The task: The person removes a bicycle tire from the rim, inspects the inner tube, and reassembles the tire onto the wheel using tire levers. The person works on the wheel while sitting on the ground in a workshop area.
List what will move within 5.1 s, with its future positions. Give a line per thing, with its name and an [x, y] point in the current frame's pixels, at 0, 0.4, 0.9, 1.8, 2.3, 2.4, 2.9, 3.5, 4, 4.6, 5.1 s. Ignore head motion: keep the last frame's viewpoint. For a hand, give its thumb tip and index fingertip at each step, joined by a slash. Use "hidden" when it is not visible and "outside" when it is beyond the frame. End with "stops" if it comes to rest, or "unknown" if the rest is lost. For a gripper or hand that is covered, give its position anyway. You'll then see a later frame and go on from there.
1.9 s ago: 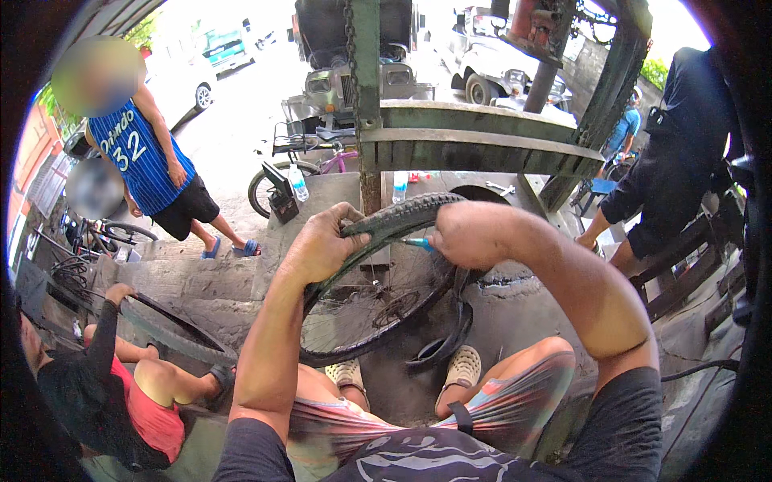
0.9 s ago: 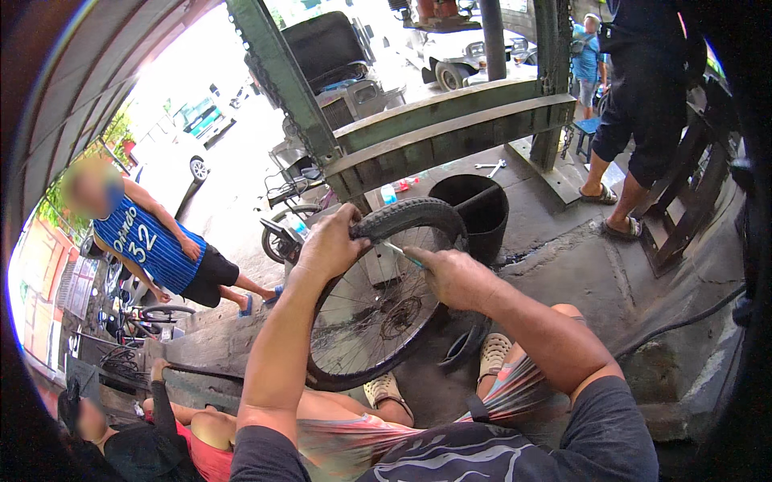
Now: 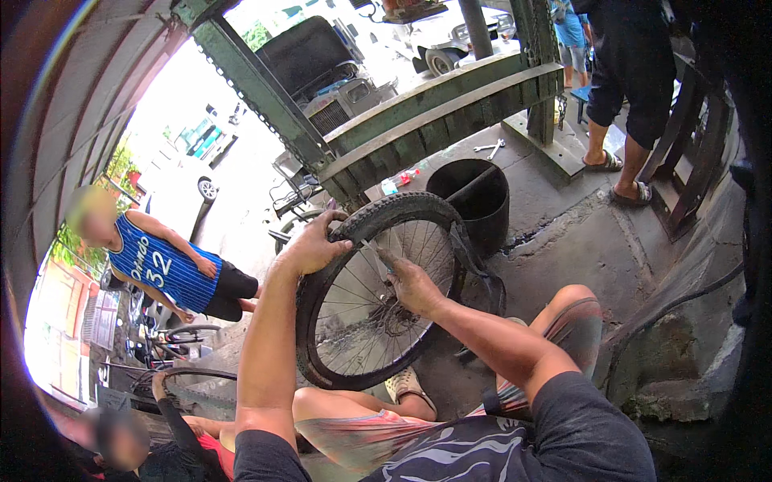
bicycle wheel with knobby black tire: [381, 290] [384, 293] [374, 290] [368, 307] [375, 297] [378, 296] [377, 293] [388, 291] [382, 288] [382, 279] [385, 285]
blue-handled screwdriver: [384, 258] [370, 273] [382, 273] [358, 288] [370, 308] [368, 301] [362, 291] [365, 292] [359, 306] [372, 300] [374, 301]
blue-handled screwdriver: hidden hidden hidden hidden hidden hidden hidden hidden [548, 322] [523, 286] [490, 244]
left hand: [350, 245]/[343, 218] [359, 238]/[338, 229] [318, 306]/[298, 265] [324, 301]/[317, 281] [335, 317]/[315, 276] [333, 314]/[311, 273] [346, 299]/[323, 272] [340, 289]/[322, 263] [308, 294]/[297, 264] [335, 291]/[320, 264] [342, 287]/[328, 268]
right hand: [390, 276]/[379, 249] [373, 290]/[364, 260] [388, 290]/[376, 266] [386, 298]/[367, 285] [375, 310]/[354, 290] [376, 306]/[355, 287] [375, 302]/[365, 286] [367, 299]/[361, 287] [553, 258]/[551, 238] [546, 332]/[555, 329] [513, 262]/[496, 239]

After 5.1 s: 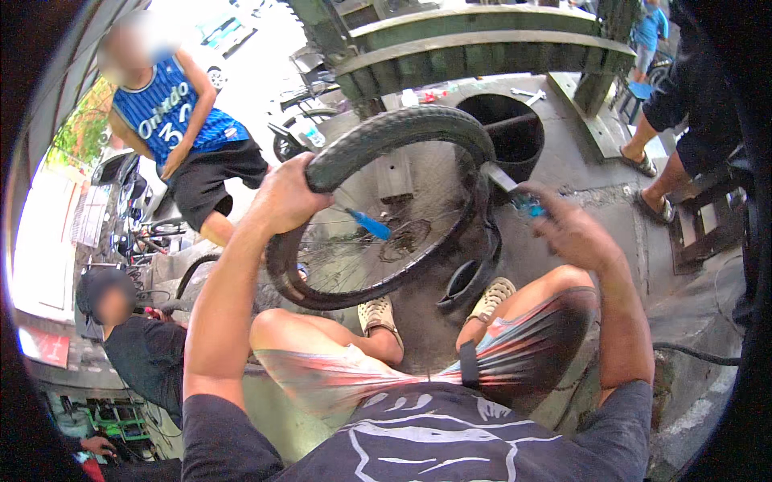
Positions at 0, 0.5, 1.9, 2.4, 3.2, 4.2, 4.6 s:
bicycle wheel with knobby black tire: [384, 207] [366, 218] [356, 231] [367, 220] [382, 215] [413, 208] [391, 201]
blue-handled screwdriver: [367, 223] [356, 228] hidden [361, 229] hidden [401, 236] [371, 248]
blue-handled screwdriver: [521, 200] [325, 270] hidden [338, 243] [363, 216] [535, 201] hidden
left hand: [333, 199]/[321, 173] [340, 195]/[327, 171] [365, 189]/[355, 164] [355, 189]/[343, 164] [336, 195]/[321, 169] [359, 176]/[345, 123] [309, 193]/[295, 152]
right hand: [535, 228]/[523, 194] [331, 289]/[325, 264] [340, 250]/[347, 249] [353, 254]/[348, 239] [361, 230]/[371, 213] [525, 221]/[528, 206] [494, 182]/[496, 140]

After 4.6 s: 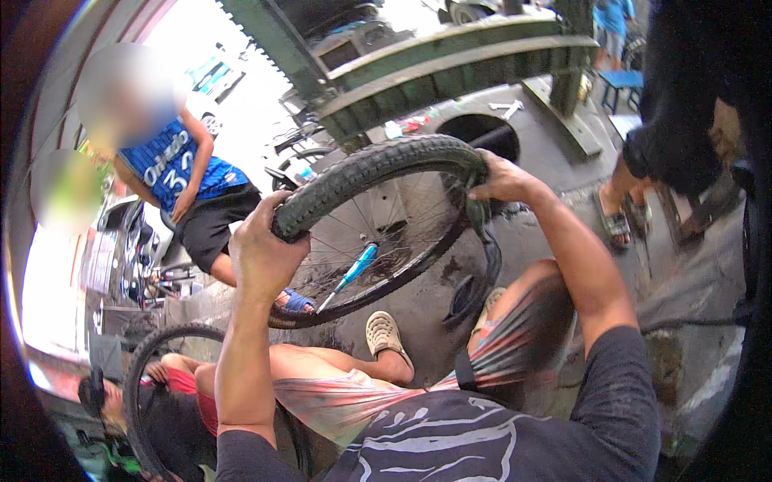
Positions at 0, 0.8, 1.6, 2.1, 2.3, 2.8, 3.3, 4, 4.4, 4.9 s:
bicycle wheel with knobby black tire: [376, 229] [356, 237] [358, 246] [355, 271] [363, 268] [383, 265] [395, 262] [388, 257] [390, 251] [394, 246]
black rubber inner tube: [482, 265] [482, 265] [482, 265] [482, 265] [482, 265] [482, 265] [394, 280] [342, 249] [312, 246] [325, 252]
blue-handled screwdriver: [355, 270] [366, 270] [349, 339] [442, 334] [443, 347] stops
left hand: [301, 230]/[285, 196] [331, 295]/[313, 286] [322, 337]/[320, 336] [419, 331]/[422, 316] [357, 262]/[340, 232] [315, 279]/[299, 241] [374, 267]/[358, 256] [308, 267]/[313, 257] [258, 272]/[252, 260] [261, 308]/[251, 295]
right hand: [472, 197]/[470, 158] [397, 184]/[398, 158] [385, 201]/[389, 172] [378, 241]/[364, 206] [381, 242]/[368, 207] [421, 252]/[417, 220] [447, 232]/[450, 199] [445, 210]/[442, 179] [443, 202]/[447, 174] [441, 196]/[443, 168]

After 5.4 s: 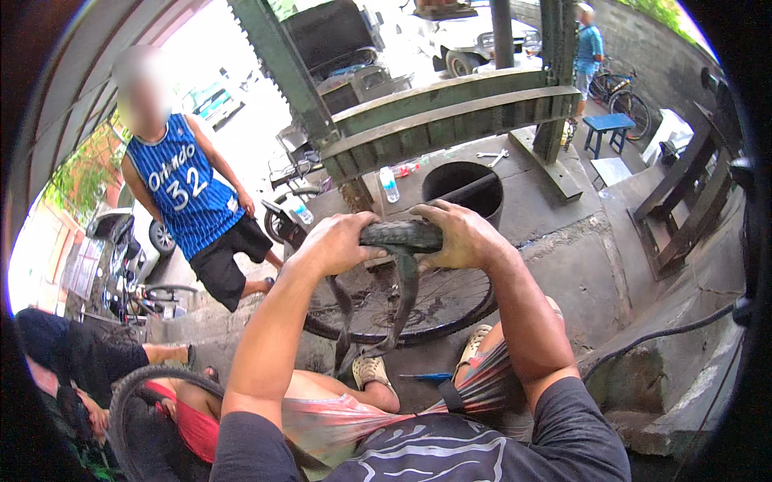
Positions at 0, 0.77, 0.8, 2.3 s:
left hand: [380, 257]/[374, 226] [345, 270]/[338, 241] [344, 272]/[337, 241] [342, 272]/[335, 234]
right hand: [425, 260]/[420, 213] [425, 254]/[422, 226] [424, 254]/[421, 227] [433, 230]/[425, 203]

